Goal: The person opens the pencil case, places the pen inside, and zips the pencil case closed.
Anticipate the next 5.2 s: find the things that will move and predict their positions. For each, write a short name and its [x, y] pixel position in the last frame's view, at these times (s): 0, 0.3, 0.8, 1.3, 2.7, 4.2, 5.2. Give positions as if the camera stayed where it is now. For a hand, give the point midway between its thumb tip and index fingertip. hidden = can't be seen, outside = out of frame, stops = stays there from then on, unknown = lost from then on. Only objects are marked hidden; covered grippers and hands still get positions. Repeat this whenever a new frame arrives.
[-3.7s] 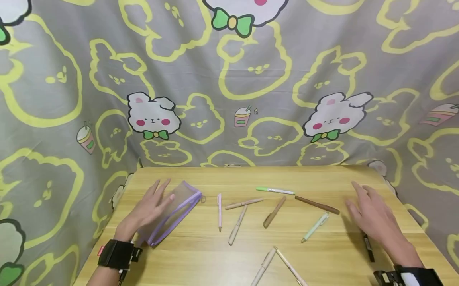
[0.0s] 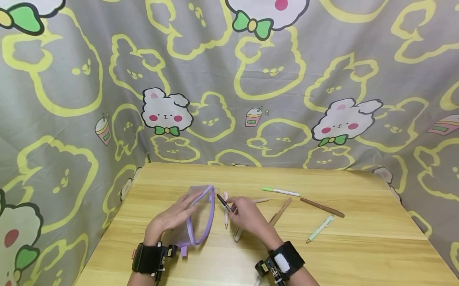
black pen: [229, 210] [215, 212] hidden hidden hidden hidden hidden
pale gray pen: [258, 281] [258, 281] [258, 281] [258, 281] [266, 266] [252, 222] [234, 211]
right hand: [233, 209] [219, 207] [212, 206] [237, 212] [268, 268] [260, 227] [241, 213]

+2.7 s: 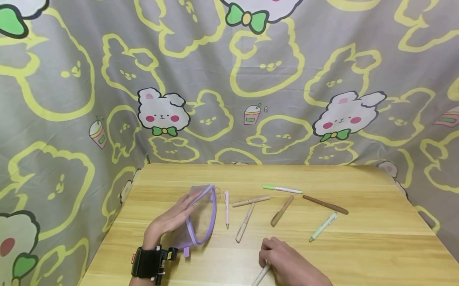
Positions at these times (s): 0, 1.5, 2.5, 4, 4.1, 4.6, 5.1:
pale gray pen: [266, 269] [250, 225] [230, 213] hidden hidden hidden hidden
right hand: [270, 269] [261, 228] [241, 213] [205, 213] [207, 212] [235, 220] [261, 233]

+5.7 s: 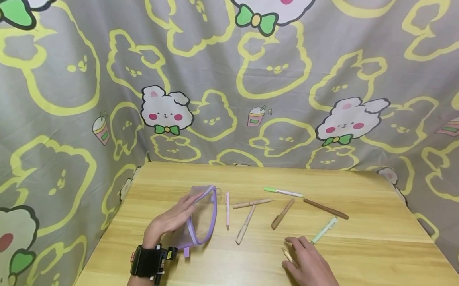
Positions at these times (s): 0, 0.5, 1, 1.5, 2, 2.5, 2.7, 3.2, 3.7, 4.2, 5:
cream pen: [289, 257] [298, 267] [297, 265] [288, 250] [271, 231] [254, 219] [250, 215] [231, 210] [221, 208] [212, 210] [193, 216]
right hand: [288, 255] [302, 271] [303, 269] [291, 252] [273, 232] [262, 221] [256, 217] [238, 211] [227, 209] [216, 209] [220, 206]

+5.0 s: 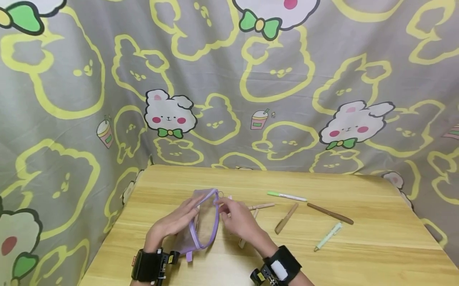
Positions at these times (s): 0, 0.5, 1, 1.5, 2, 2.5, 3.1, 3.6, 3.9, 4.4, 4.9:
dark brown pen: [330, 213] [330, 213] [330, 213] [329, 211] [330, 210] [334, 206] [323, 207] [307, 207] [295, 213] [278, 222] [248, 224]
right hand: [223, 209] [263, 204] [302, 203] [328, 208] [332, 212] [336, 208] [324, 208] [309, 206] [297, 212] [281, 224] [252, 227]

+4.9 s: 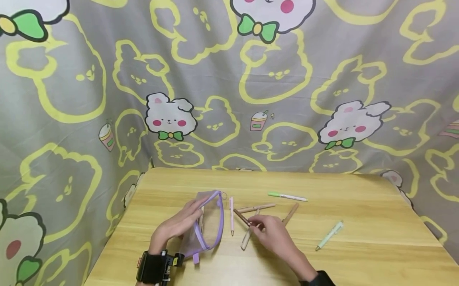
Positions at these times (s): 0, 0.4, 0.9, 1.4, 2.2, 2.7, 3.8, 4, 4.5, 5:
dark brown pen: [249, 224] [226, 219] hidden hidden hidden hidden hidden hidden hidden hidden
mint green pen: [330, 236] [330, 236] [330, 236] [330, 236] [330, 236] [328, 231] [329, 226] [324, 221] [310, 218] [292, 211]
right hand: [253, 227] [229, 220] [211, 220] [244, 215] [308, 228] [336, 235] [337, 234] [331, 229] [317, 225] [297, 216]

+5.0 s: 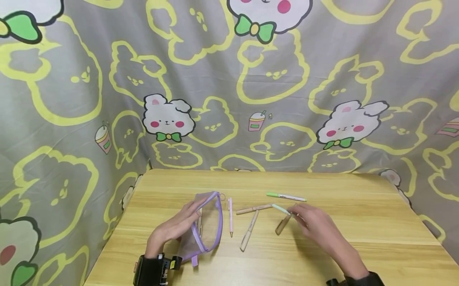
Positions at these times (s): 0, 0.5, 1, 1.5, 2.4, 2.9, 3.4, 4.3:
mint green pen: [290, 214] [264, 220] [247, 217] [228, 215] [205, 222] stops
right hand: [296, 216] [270, 221] [251, 219] [234, 218] [223, 211] [267, 192] [285, 194] [285, 191]

